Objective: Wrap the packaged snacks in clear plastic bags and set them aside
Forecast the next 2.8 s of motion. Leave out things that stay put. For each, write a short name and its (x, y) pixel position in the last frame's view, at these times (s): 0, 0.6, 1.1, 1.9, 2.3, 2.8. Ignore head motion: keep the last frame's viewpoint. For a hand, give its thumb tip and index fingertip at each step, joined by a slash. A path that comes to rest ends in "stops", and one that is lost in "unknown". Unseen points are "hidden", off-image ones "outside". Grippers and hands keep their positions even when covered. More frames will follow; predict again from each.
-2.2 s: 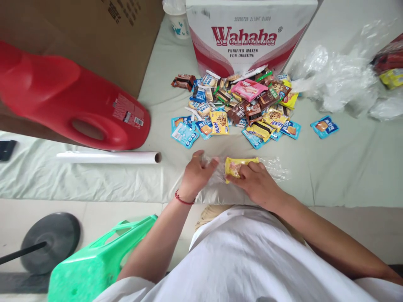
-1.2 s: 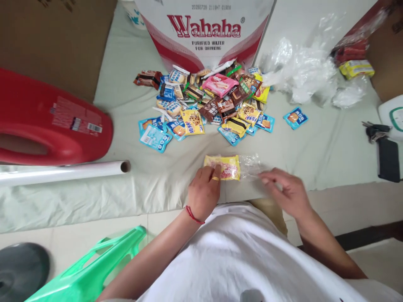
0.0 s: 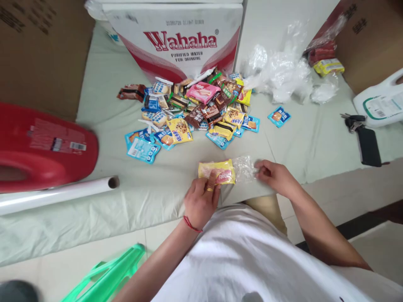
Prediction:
clear plastic wrapping bag: (236, 170) (231, 170) (220, 170) (216, 169) (214, 172) (212, 171)
left hand: (217, 185)/(216, 169) (218, 184)/(222, 168) (214, 186)/(224, 170) (222, 203)/(228, 179) (208, 188)/(221, 171) (211, 184)/(222, 172)
right hand: (257, 171)/(256, 166) (247, 164)/(248, 163) (226, 163)/(228, 169) (214, 213)/(211, 195) (229, 192)/(217, 181) (225, 177)/(215, 162)

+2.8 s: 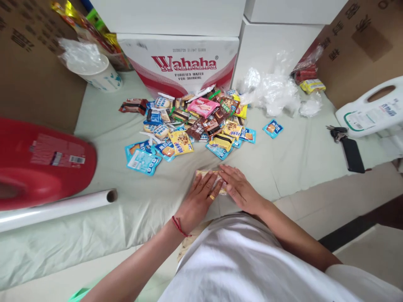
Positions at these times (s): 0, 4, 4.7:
yellow snack packet: (212, 181) (305, 75) (305, 75)
white paper cup with teal print: (103, 75) (69, 60) (268, 120)
crumpled wad of clear plastic: (82, 56) (42, 45) (273, 110)
left hand: (211, 194)/(223, 182) (102, 94)/(85, 86) (243, 147)/(255, 147)

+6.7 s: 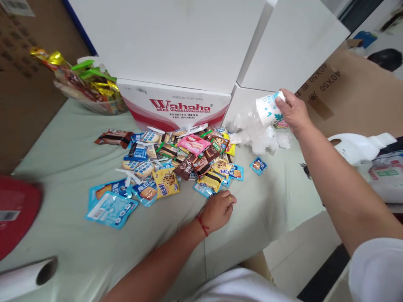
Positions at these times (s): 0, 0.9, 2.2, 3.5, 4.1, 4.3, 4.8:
white paper cup with teal print: (271, 109) (262, 167) (291, 107) (285, 103) stops
crumpled wad of clear plastic: hidden (239, 157) (249, 185) (249, 174) (238, 128) stops
left hand: (230, 206)/(236, 207) (241, 161)/(228, 151) (248, 191)/(241, 179) (218, 237)/(222, 240) (215, 237)/(222, 240) (189, 242)/(195, 239) (107, 121)/(98, 113)
right hand: (278, 98)/(281, 89) (285, 162)/(271, 161) (309, 124)/(309, 128) (247, 182)/(249, 173) (237, 130)/(244, 129) (237, 139)/(251, 131) (268, 193)/(267, 191)

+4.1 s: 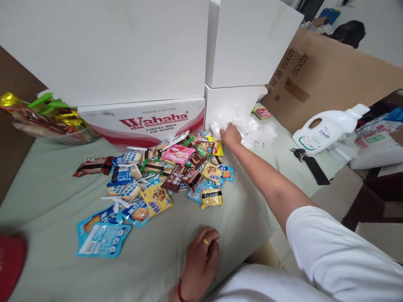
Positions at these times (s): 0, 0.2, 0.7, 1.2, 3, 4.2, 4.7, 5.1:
clear plastic bowl: (62, 134) (62, 134) (62, 134) (60, 148) (302, 126) (270, 113) stops
bunch of long yellow, green and pink snack packs: (45, 117) (45, 117) (45, 117) (53, 131) (177, 146) stops
small clear plastic bag: hidden hidden hidden hidden hidden hidden (276, 160) (221, 180)
left hand: (215, 241)/(222, 242) (188, 253)/(193, 248) (77, 152)/(65, 146) (88, 156)/(83, 154) (254, 203)/(260, 201) (255, 214)/(259, 218) (255, 207)/(252, 208) (216, 195)/(218, 199)
right hand: (220, 130)/(227, 127) (220, 139)/(233, 128) (263, 184)/(261, 182) (263, 184)/(260, 183) (309, 153)/(305, 151) (281, 130)/(281, 132) (273, 156)/(275, 159) (222, 177)/(223, 171)

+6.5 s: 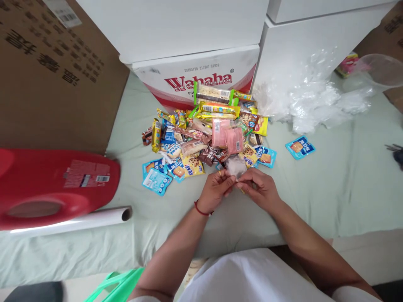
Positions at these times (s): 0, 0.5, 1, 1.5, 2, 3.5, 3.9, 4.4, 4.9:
small clear plastic bag: (236, 168) (240, 167) (270, 215) (254, 197) (252, 196) (246, 195) (256, 195) (269, 198) (278, 201)
left hand: (237, 177)/(233, 181) (225, 181)/(224, 175) (230, 178)/(248, 183) (248, 192)/(249, 193) (243, 188)/(243, 186) (237, 173)/(229, 174) (230, 173)/(226, 166) (278, 248)/(271, 232) (265, 229)/(262, 228)
right hand: (239, 185)/(238, 185) (266, 165)/(265, 166) (286, 185)/(284, 185) (267, 184)/(269, 183) (271, 196)/(269, 196) (258, 223)/(252, 219) (276, 220)/(274, 219) (285, 228)/(280, 223) (289, 229)/(285, 225)

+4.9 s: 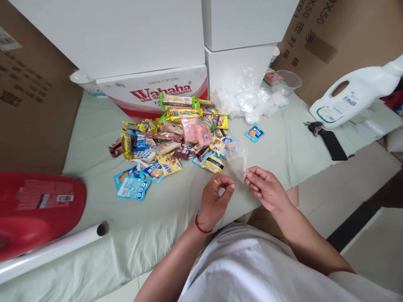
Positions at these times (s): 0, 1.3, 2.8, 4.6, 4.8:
small clear plastic bag: (237, 162) (234, 175) (231, 181) (251, 188) (250, 186)
left hand: (234, 184)/(233, 187) (231, 184)/(227, 186) (200, 196)/(194, 193) (228, 196)/(223, 198) (222, 192)/(218, 192)
right hand: (246, 174)/(247, 179) (260, 179)/(260, 180) (240, 196)/(231, 192) (227, 201)/(223, 179) (228, 198)/(220, 180)

